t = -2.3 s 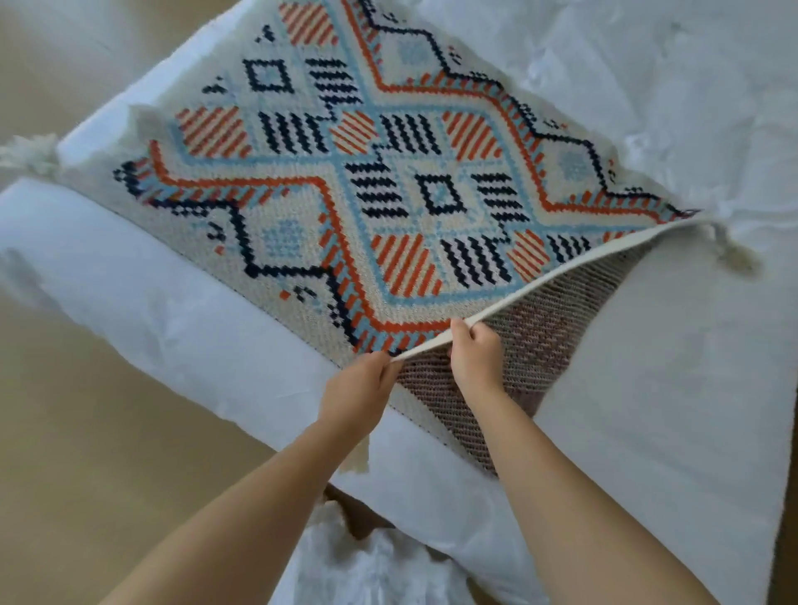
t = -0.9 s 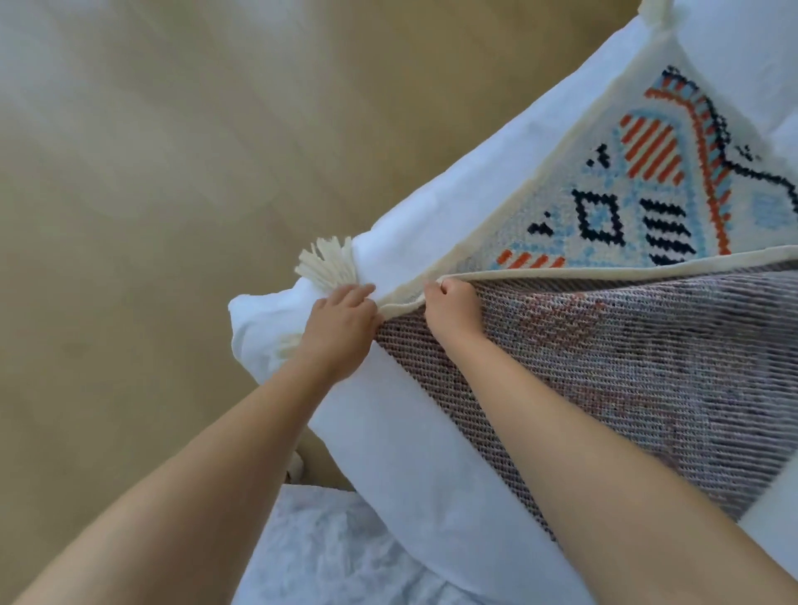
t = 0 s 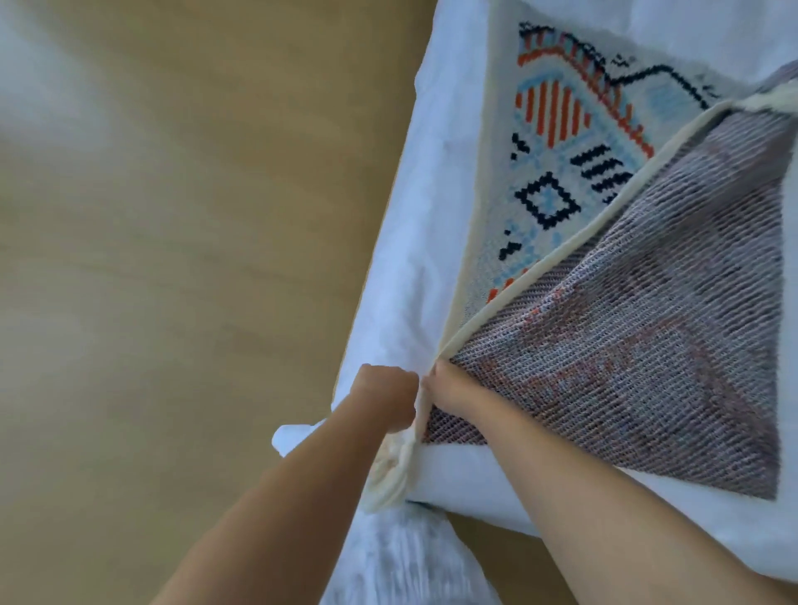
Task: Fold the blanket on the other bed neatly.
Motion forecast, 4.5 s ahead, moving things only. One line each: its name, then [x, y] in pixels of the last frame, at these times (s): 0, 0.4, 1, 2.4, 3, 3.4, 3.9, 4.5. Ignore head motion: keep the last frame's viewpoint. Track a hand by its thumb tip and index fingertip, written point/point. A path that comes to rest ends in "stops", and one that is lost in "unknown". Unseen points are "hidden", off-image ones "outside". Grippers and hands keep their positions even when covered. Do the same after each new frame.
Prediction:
patterned knit blanket with tassels: [623, 274] [620, 274] [615, 197] [667, 205] [664, 163] [660, 88] [635, 90] [643, 106]
left hand: [407, 392]/[403, 385] [428, 315]/[438, 315] [443, 223]/[465, 234] [699, 116]/[747, 128] [645, 48]/[650, 59] outside outside/[500, 9] [461, 50]/[487, 58]
right hand: [427, 379]/[432, 378] [426, 369]/[435, 368] [476, 306]/[477, 320] [685, 131]/[692, 143] [629, 97]/[622, 103] [524, 11]/[510, 30] [483, 48]/[489, 40] [490, 67]/[487, 73]

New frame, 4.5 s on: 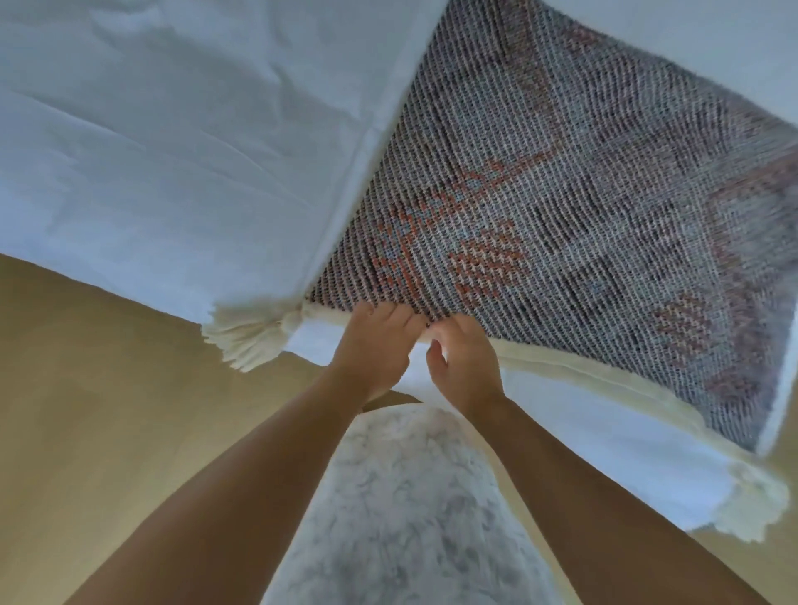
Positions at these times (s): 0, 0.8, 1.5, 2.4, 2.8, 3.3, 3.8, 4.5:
patterned knit blanket with tassels: [574, 206] [592, 236] [626, 215] [670, 219] [604, 189] [508, 155] [490, 165] [503, 160]
left hand: [388, 366]/[406, 336] [471, 336]/[483, 317] [703, 353]/[683, 351] [739, 339]/[750, 352] [599, 270]/[597, 287] [374, 198]/[374, 213] [348, 330]/[341, 311] [389, 225]/[367, 169]
right hand: [439, 347]/[436, 345] [546, 378]/[547, 365] [744, 353]/[734, 361] [787, 258]/[771, 271] [665, 177]/[684, 194] [436, 102]/[450, 105] [371, 252]/[387, 253] [416, 229]/[419, 217]

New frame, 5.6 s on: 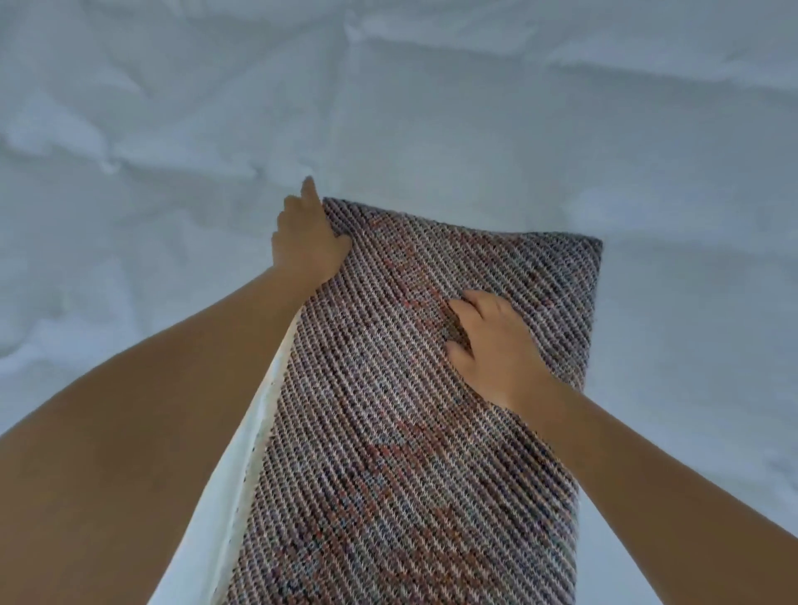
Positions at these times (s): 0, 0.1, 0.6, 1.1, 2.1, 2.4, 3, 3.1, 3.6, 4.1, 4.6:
patterned knit blanket with tassels: [424, 412] [421, 403] [428, 391] [417, 453] [401, 571] [402, 595] [409, 566] [403, 586] [410, 550] [408, 557] [471, 583]
left hand: [344, 233]/[307, 177] [350, 236]/[350, 153] [403, 249]/[390, 223] [378, 256]/[356, 228] outside [393, 559]/[392, 490] [310, 527]/[265, 464] [318, 566]/[269, 497] outside/[276, 585] [319, 561]/[280, 520] [356, 578]/[361, 556]
right hand: [444, 335]/[448, 287] [443, 319]/[452, 272] [477, 275]/[517, 219] [535, 299]/[550, 280] outside [418, 578]/[430, 518] [480, 539]/[508, 475] [416, 601]/[450, 526] outside [486, 574]/[524, 545] outside/[611, 562]

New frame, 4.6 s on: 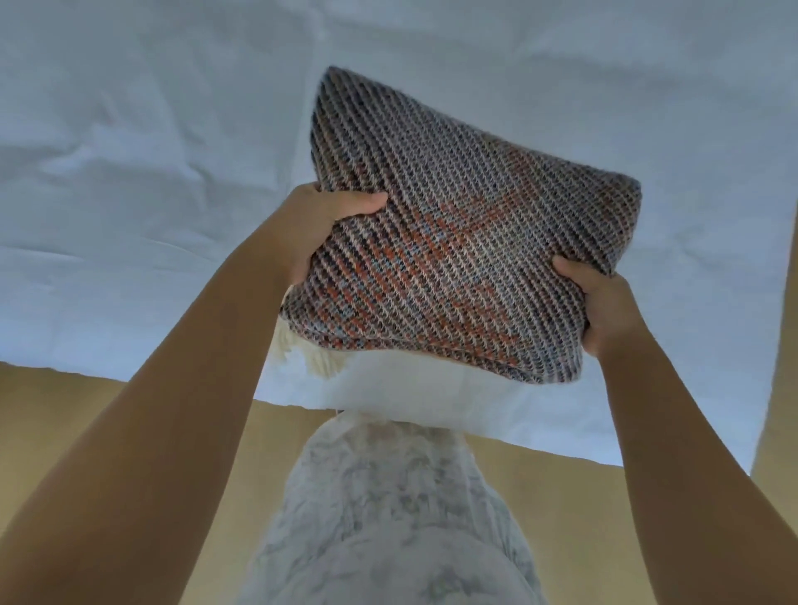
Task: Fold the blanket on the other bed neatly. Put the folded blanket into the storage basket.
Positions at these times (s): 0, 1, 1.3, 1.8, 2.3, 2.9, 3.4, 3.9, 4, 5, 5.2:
patterned knit blanket with tassels: [455, 243] outside outside outside outside outside outside outside outside outside outside
left hand: [386, 203]/[387, 204] outside outside outside outside outside unknown
right hand: [547, 265]/[547, 255] outside outside outside outside outside outside unknown

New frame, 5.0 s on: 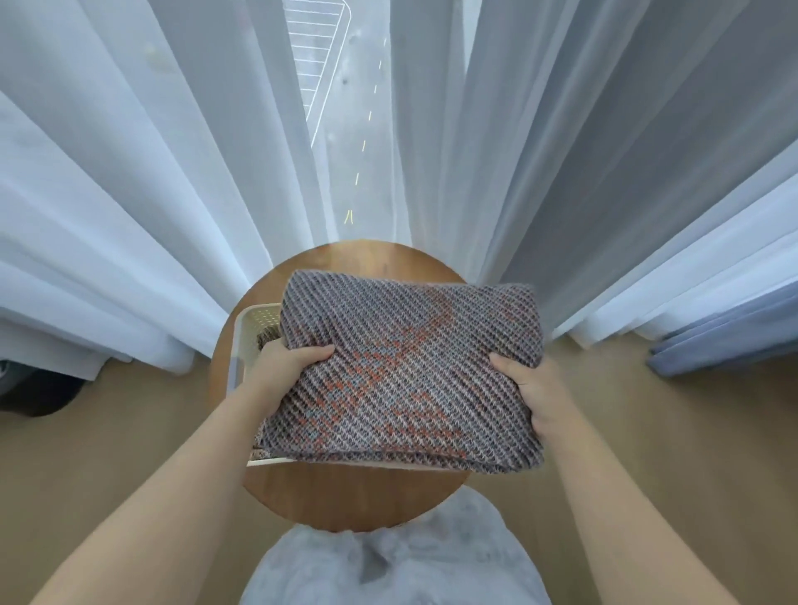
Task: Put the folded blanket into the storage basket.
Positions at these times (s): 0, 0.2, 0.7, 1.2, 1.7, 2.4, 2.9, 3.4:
patterned knit blanket with tassels: [405, 372] [367, 387] [350, 373] [340, 373] [348, 377] stops
left hand: [338, 346]/[325, 336] [299, 374]/[280, 358] [284, 373]/[248, 367] [336, 397]/[292, 329] [335, 401]/[288, 343] [322, 344]/[314, 317] [330, 354]/[319, 317] [329, 425]/[287, 384]
right hand: [484, 356]/[496, 337] [438, 366]/[453, 344] [413, 359]/[432, 341] [381, 342]/[401, 301] [382, 361]/[399, 329] [329, 339]/[337, 320] [334, 344]/[338, 321] [376, 421]/[387, 377]

